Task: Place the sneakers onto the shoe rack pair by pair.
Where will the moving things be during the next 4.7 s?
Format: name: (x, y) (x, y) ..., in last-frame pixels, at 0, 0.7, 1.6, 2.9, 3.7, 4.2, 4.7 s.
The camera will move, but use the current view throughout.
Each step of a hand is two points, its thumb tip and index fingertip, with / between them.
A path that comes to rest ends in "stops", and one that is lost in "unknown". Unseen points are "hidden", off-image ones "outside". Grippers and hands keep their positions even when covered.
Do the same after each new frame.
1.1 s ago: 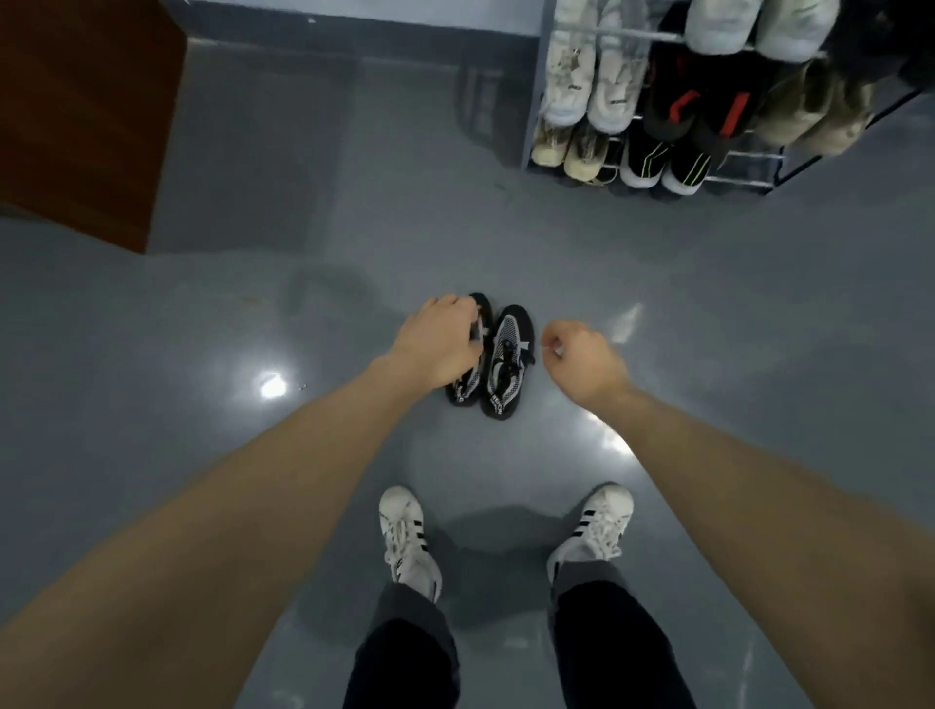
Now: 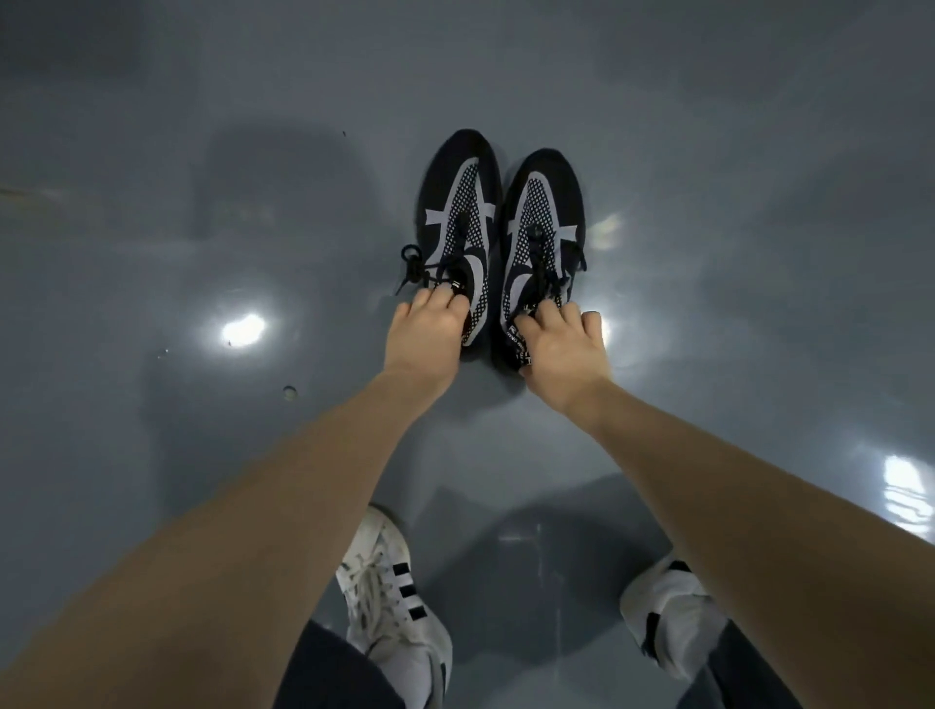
black and gray mesh sneaker: (457, 241) (459, 262) hidden hidden hidden hidden hidden
black and gray mesh sneaker: (541, 256) (607, 255) hidden hidden hidden hidden hidden
left hand: (447, 334)/(458, 308) (446, 342)/(487, 324) unknown
right hand: (530, 355)/(520, 316) (641, 365)/(585, 318) unknown

